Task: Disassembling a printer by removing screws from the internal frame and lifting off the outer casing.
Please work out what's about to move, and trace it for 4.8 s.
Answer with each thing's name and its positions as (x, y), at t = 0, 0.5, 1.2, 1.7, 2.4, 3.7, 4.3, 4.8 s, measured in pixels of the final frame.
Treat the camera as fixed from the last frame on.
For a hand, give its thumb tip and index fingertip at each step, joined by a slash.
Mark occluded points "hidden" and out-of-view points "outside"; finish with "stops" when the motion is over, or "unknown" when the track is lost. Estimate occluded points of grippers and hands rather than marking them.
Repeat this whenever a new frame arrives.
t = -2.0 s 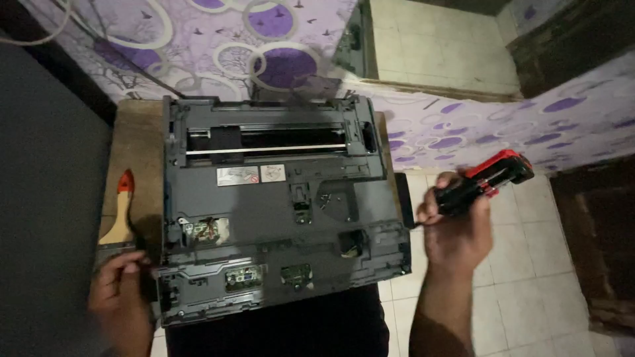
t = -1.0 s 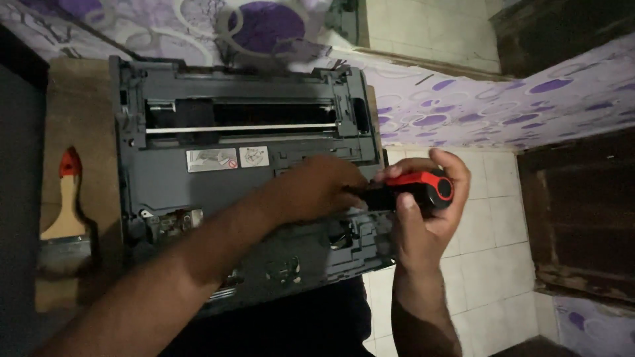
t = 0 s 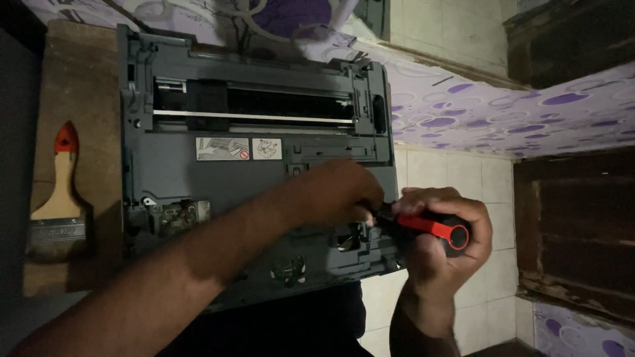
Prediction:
red and black multi-bit screwdriver: (423, 227) (417, 234) (418, 228) (432, 219) (425, 220) (425, 208) (422, 208) (420, 202)
left hand: (369, 218)/(371, 216) (372, 219)/(378, 213) (368, 218)/(380, 213) (383, 225)/(375, 223) (381, 223)/(377, 206) (377, 222)/(381, 197) (377, 216)/(375, 207) (380, 220)/(380, 202)
right hand: (424, 237)/(430, 208) (408, 245)/(422, 220) (409, 233)/(422, 212) (454, 260)/(436, 225) (439, 239)/(460, 208) (403, 222)/(471, 162) (396, 229)/(474, 155) (385, 226)/(454, 154)

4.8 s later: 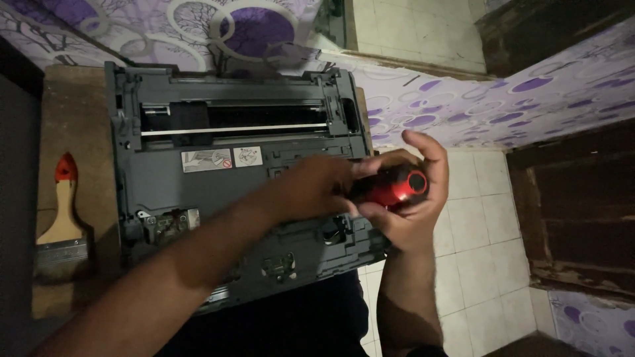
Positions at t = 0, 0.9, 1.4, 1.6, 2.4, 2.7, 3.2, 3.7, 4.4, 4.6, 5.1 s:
red and black multi-bit screwdriver: (389, 186) (401, 176) (387, 183) (386, 181) (424, 169) (464, 188) (459, 196) (370, 274) (471, 246) (468, 247) (466, 263)
left hand: (359, 210)/(357, 194) (344, 207)/(325, 215) (347, 209)/(328, 217) (347, 205)/(326, 214) (331, 200)/(326, 196) (338, 203)/(332, 202) (307, 190)/(315, 185) (313, 288)/(330, 272) (410, 258)/(392, 254) (407, 255)/(405, 244) (413, 250)/(403, 247)
right hand: (355, 210)/(407, 138) (397, 191)/(398, 144) (438, 191)/(406, 119) (433, 193)/(404, 126) (485, 175)/(468, 116) (529, 196)/(517, 145) (525, 206)/(513, 155) (427, 300)/(402, 251) (534, 270)/(511, 231) (530, 272)/(510, 233) (508, 298)/(499, 251)

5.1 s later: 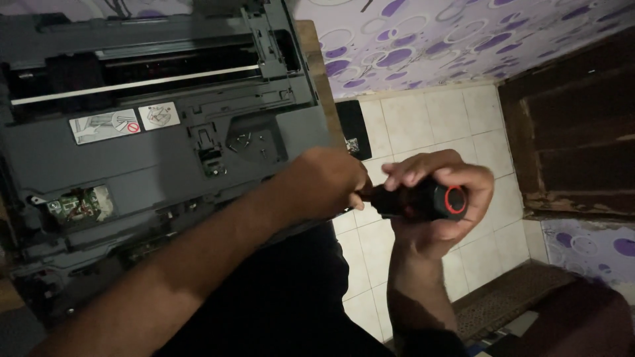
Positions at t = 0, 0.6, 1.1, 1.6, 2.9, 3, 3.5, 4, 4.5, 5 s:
red and black multi-bit screwdriver: (417, 200) (417, 212) (420, 196) (418, 193) (405, 187) (409, 186) (426, 196) (416, 210) (424, 210) (466, 209)
left hand: (368, 195)/(357, 193) (368, 208)/(367, 201) (383, 207)/(374, 183) (388, 213)/(376, 184) (377, 203)/(355, 186) (377, 208)/(354, 179) (351, 202)/(347, 195) (353, 194)/(338, 201) (338, 193)/(343, 204) (344, 194)/(351, 204)
right hand: (447, 234)/(443, 179) (442, 233)/(418, 221) (417, 232)/(450, 165) (411, 223)/(444, 144) (382, 211)/(426, 143) (384, 223)/(432, 147) (420, 227)/(452, 169) (462, 236)/(392, 181) (465, 233)/(406, 192) (498, 228)/(482, 190)

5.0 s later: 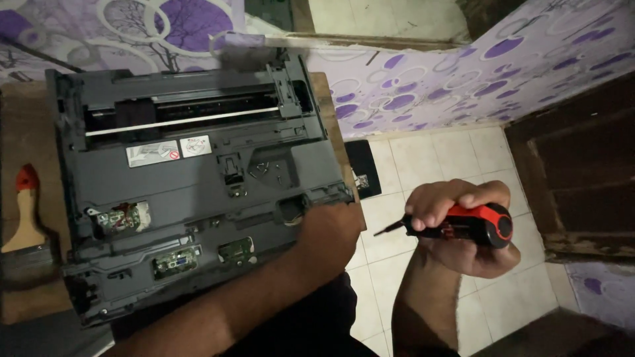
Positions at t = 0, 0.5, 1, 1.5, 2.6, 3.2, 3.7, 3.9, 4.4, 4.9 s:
red and black multi-bit screwdriver: (454, 224) (438, 222) (421, 214) (419, 215) (408, 204) (416, 207) (405, 209) (410, 206) (446, 206) (442, 205)
left hand: (352, 220)/(358, 229) (342, 223)/(345, 234) (353, 226)/(343, 231) (353, 224)/(342, 230) (364, 228)/(354, 233) (361, 218)/(347, 232) (352, 219)/(352, 226) (357, 205)/(343, 222) (356, 213)/(344, 235) (325, 191)/(314, 190)
right hand: (483, 241)/(466, 208) (468, 238)/(444, 207) (457, 240)/(423, 196) (454, 238)/(423, 198) (460, 204)/(407, 159) (479, 195)/(412, 181) (444, 223)/(406, 188) (459, 211)/(421, 185) (507, 210)/(478, 184) (503, 207)/(477, 179)

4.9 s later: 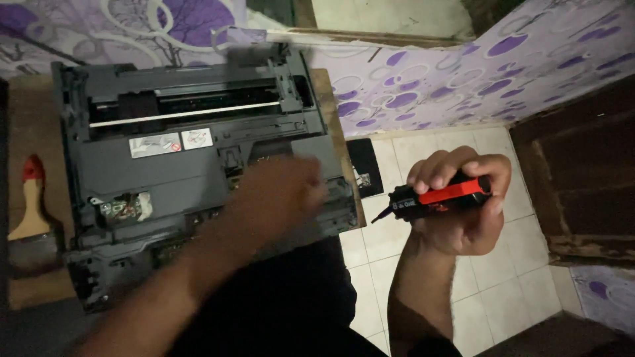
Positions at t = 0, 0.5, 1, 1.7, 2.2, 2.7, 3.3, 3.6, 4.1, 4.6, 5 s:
red and black multi-bit screwdriver: (439, 197) (379, 189) (276, 207) (250, 232) (259, 271) (263, 298) (261, 277) (290, 273) (278, 240) (275, 239) (272, 222)
left hand: (323, 185)/(313, 184) (267, 165)/(261, 157) (245, 244)/(252, 244) (240, 257)/(249, 255) (238, 261)/(242, 263) (233, 269)/(243, 265) (248, 269)/(247, 266) (248, 269)/(250, 262) (251, 263)/(259, 251) (240, 261)/(247, 251) (248, 257)/(250, 241)
right hand: (499, 199)/(473, 172) (442, 187)/(410, 160) (300, 206)/(282, 175) (225, 247)/(222, 217) (217, 296)/(215, 284) (227, 341)/(190, 315) (219, 322)/(192, 273) (347, 249)/(312, 193) (406, 193)/(439, 174) unknown

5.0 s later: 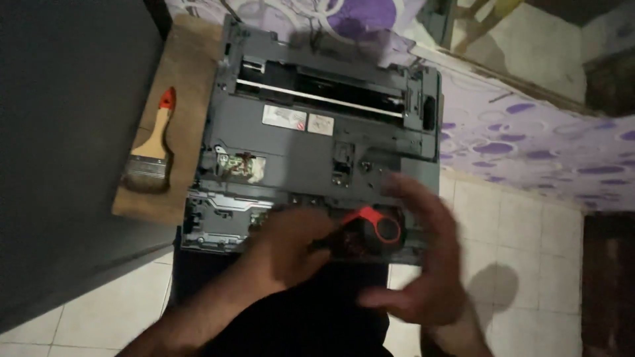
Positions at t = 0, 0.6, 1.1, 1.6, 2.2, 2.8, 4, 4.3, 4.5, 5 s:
red and black multi-bit screwdriver: (363, 230) (383, 247) (382, 236) (366, 248) (372, 246) (364, 255) (505, 182) (503, 180) (433, 189) (201, 222)
left hand: (329, 253)/(335, 239) (339, 260)/(337, 241) (340, 261)/(342, 243) (333, 256)/(341, 248) (342, 264)/(335, 241) (336, 256)/(333, 245) (384, 172)/(385, 172) (368, 181)/(384, 165) (357, 216)/(368, 186) (199, 244)/(192, 253)
right hand: (383, 288)/(422, 191) (368, 302)/(363, 217) (349, 269)/(361, 220) (339, 299)/(348, 223) (354, 332)/(350, 229) (364, 321)/(352, 223) (562, 187)/(562, 155) (561, 173)/(559, 144) (521, 191)/(509, 144) (116, 258)/(116, 214)

